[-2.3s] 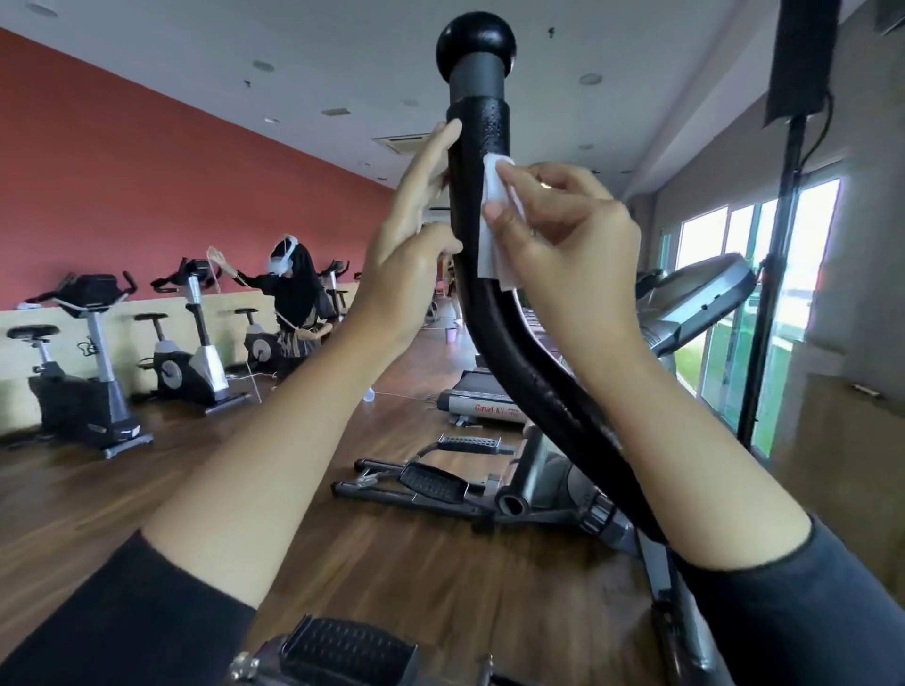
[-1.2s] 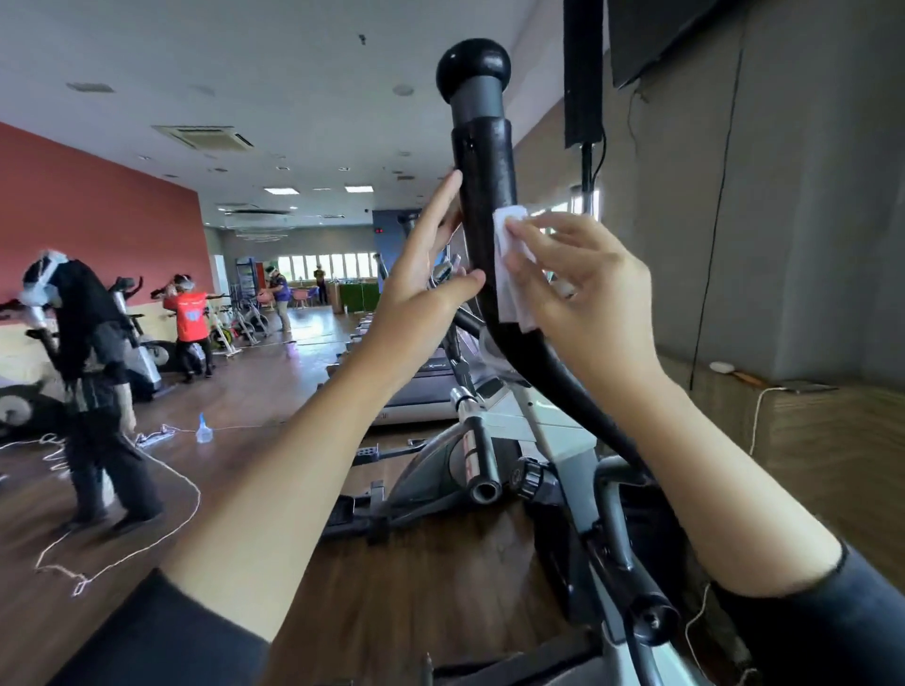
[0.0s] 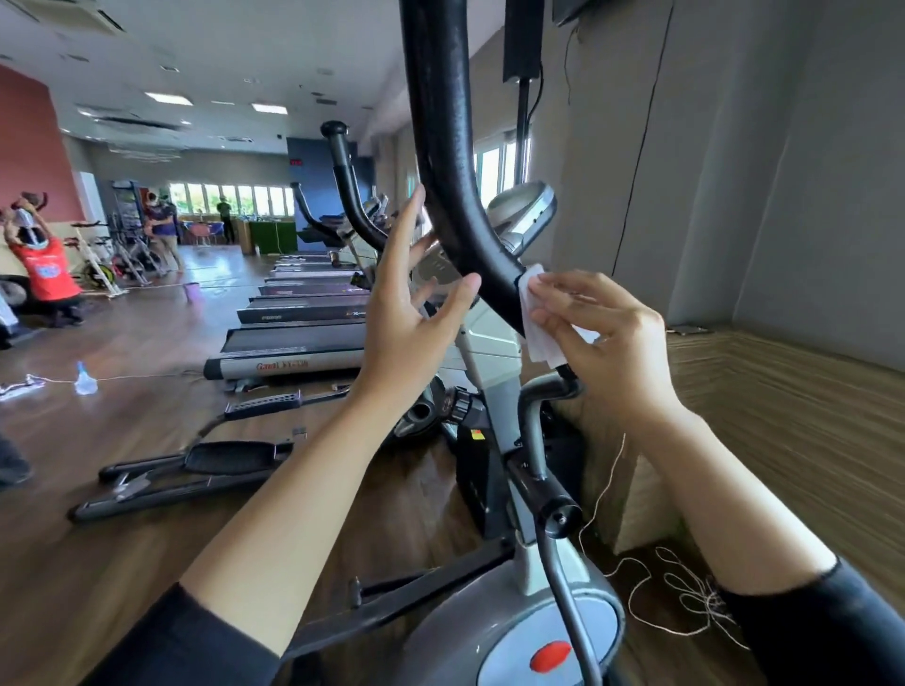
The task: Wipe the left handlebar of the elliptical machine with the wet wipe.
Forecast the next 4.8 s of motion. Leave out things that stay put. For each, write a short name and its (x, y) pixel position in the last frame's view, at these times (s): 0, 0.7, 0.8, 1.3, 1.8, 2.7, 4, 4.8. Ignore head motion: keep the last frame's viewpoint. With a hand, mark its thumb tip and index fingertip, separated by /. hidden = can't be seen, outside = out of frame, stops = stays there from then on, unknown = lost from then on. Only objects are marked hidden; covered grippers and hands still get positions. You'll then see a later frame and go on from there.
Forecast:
white wet wipe: (539, 317) (557, 353) (550, 344) (514, 309) (501, 286) (449, 232) (404, 134) (436, 219)
left hand: (469, 279)/(417, 194) (444, 258)/(419, 190) (442, 255)/(422, 191) (438, 242)/(421, 167) (438, 222)/(429, 142) (418, 169)/(401, 77) (432, 145)/(432, 58) (427, 175)/(425, 109)
right hand: (544, 311)/(536, 283) (567, 364)/(560, 345) (553, 353)/(542, 342) (505, 320)/(513, 298) (505, 306)/(499, 273) (457, 246)/(453, 193) (408, 130)/(396, 68) (439, 228)/(436, 179)

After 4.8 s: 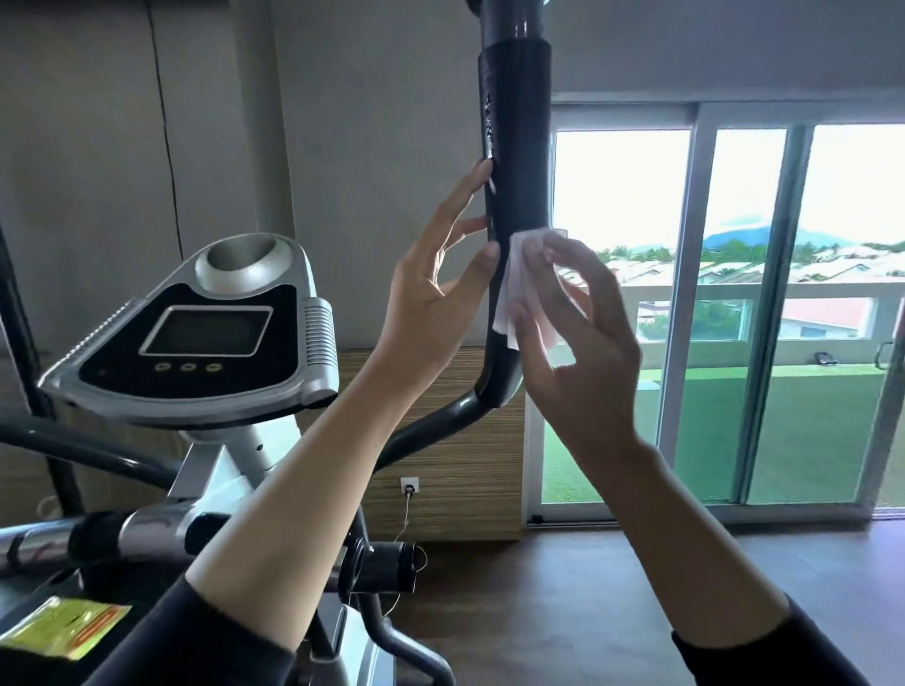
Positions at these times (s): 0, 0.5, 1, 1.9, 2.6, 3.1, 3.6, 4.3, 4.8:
white wet wipe: (523, 286) (518, 357) (508, 385) (485, 467) (400, 518) (340, 547) (347, 559) (328, 552) (343, 555)
left hand: (499, 240)/(479, 166) (490, 288)/(465, 225) (487, 334)/(469, 280) (456, 399)/(452, 350) (354, 518)/(355, 470) (283, 537)/(283, 512) (275, 544)/(278, 514) (269, 545)/(270, 513) (267, 540)/(266, 514)
right hand: (531, 295)/(542, 246) (520, 365)/(522, 338) (508, 389)/(513, 370) (488, 478)/(493, 443) (410, 522)/(400, 484) (335, 535)/(324, 526) (323, 545)/(328, 533) (309, 544)/(315, 532) (333, 569)/(337, 554)

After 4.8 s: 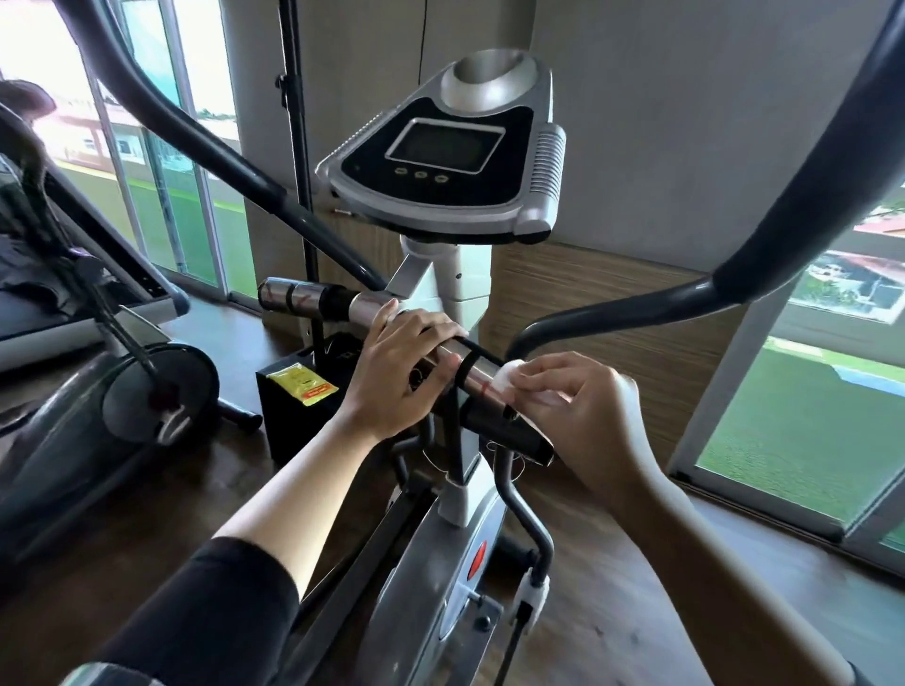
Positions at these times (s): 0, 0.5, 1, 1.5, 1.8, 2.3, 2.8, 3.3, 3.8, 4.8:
white wet wipe: (518, 385) (515, 388) (487, 386) (489, 393) (482, 390) (481, 391) (474, 380) (468, 371) (445, 368) (426, 365)
left hand: (454, 348)/(456, 329) (452, 348)/(457, 328) (450, 348)/(455, 324) (449, 348)/(454, 325) (449, 348)/(456, 328) (396, 333)/(404, 302) (399, 334)/(407, 305) (400, 332)/(402, 301) stops
right hand: (505, 393)/(513, 381) (497, 395)/(498, 374) (481, 395)/(481, 384) (494, 408)/(493, 403) (481, 403)/(480, 390) (475, 375)/(483, 355) (452, 355)/(461, 343) (444, 344)/(452, 333) (429, 351)/(435, 332) (424, 374)/(428, 364)

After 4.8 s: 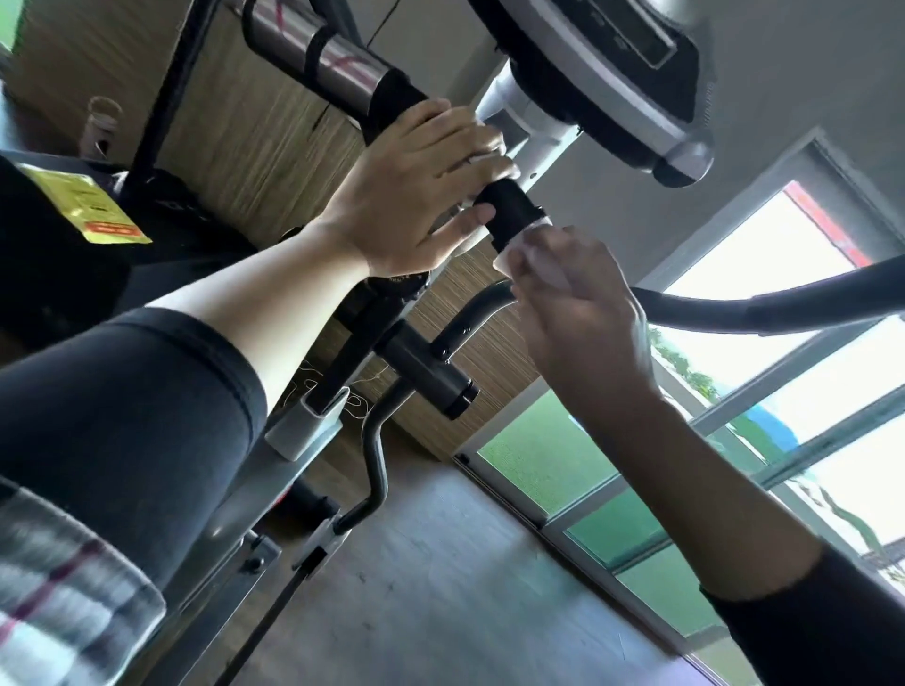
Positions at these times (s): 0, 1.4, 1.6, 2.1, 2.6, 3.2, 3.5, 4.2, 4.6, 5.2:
white wet wipe: (526, 255) (518, 211) (515, 207) (516, 210) (488, 174) (469, 153) (466, 153) (472, 172) (479, 167) (441, 178)
left hand: (494, 194)/(500, 157) (426, 127)/(435, 96) (430, 131)/(433, 102) (425, 128)/(435, 95) (402, 135)/(429, 99) (405, 134)/(426, 91) (407, 132)/(424, 94) (401, 130)/(419, 89) stops
right hand: (525, 263)/(519, 255) (520, 181)/(519, 177) (519, 183)/(515, 181) (517, 237)/(503, 206) (492, 151)/(494, 138) (480, 107)/(473, 136) (468, 105)/(466, 123) (473, 148)/(476, 136) (473, 176)/(474, 147) (443, 197)/(436, 175)

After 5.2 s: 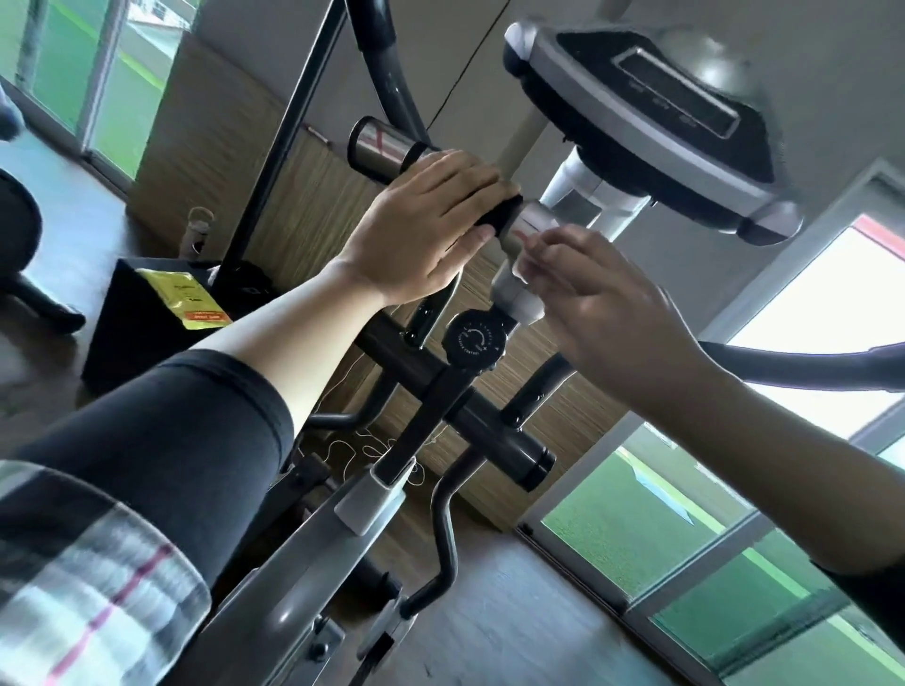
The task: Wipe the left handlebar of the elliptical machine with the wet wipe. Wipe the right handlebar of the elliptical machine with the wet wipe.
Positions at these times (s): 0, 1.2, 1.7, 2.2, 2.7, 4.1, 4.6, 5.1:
white wet wipe: (526, 259) (532, 251) (534, 241) (545, 261) (590, 284) outside outside (655, 581)
left hand: (490, 217)/(503, 179) (488, 216)/(495, 181) (484, 216)/(500, 176) (483, 212)/(496, 184) (449, 264)/(456, 193) outside outside (625, 569)/(608, 555)
right hand: (530, 276)/(520, 256) (534, 274)/(525, 246) (538, 262)/(534, 235) (541, 243)/(542, 231) (596, 299)/(594, 267) outside outside (656, 572)/(658, 586)

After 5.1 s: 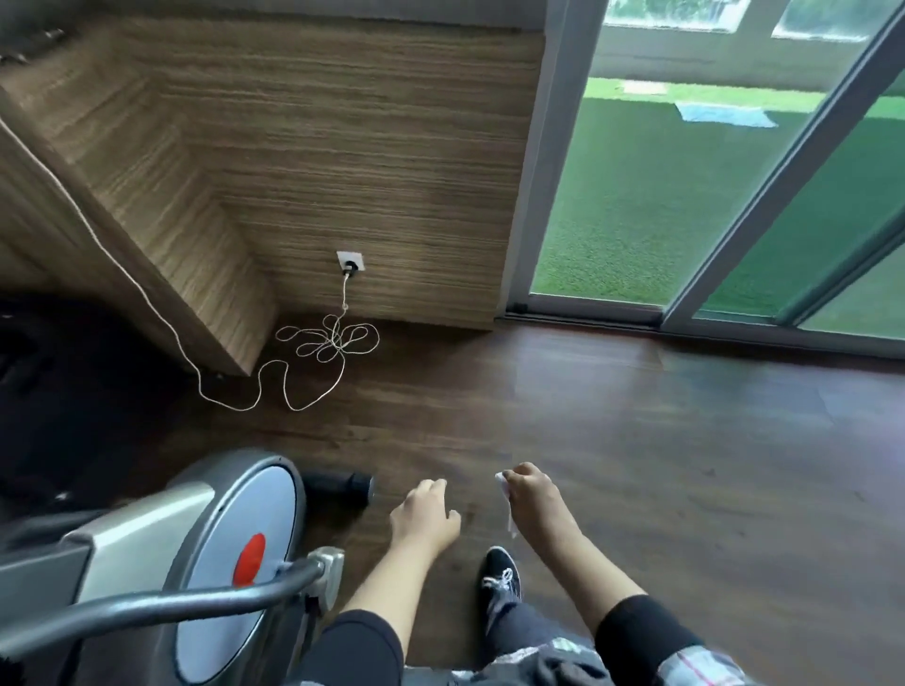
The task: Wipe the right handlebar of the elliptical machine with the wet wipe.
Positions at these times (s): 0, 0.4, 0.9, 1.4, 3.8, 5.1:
white wet wipe: (505, 498) (441, 347) (330, 256) (195, 245) outside outside
left hand: (454, 505)/(444, 475) (412, 369)/(394, 359) (304, 278)/(285, 279) (174, 261)/(157, 278) outside outside
right hand: (506, 482)/(513, 499) (432, 334)/(440, 345) (341, 257)/(336, 249) (190, 239)/(195, 244) outside outside

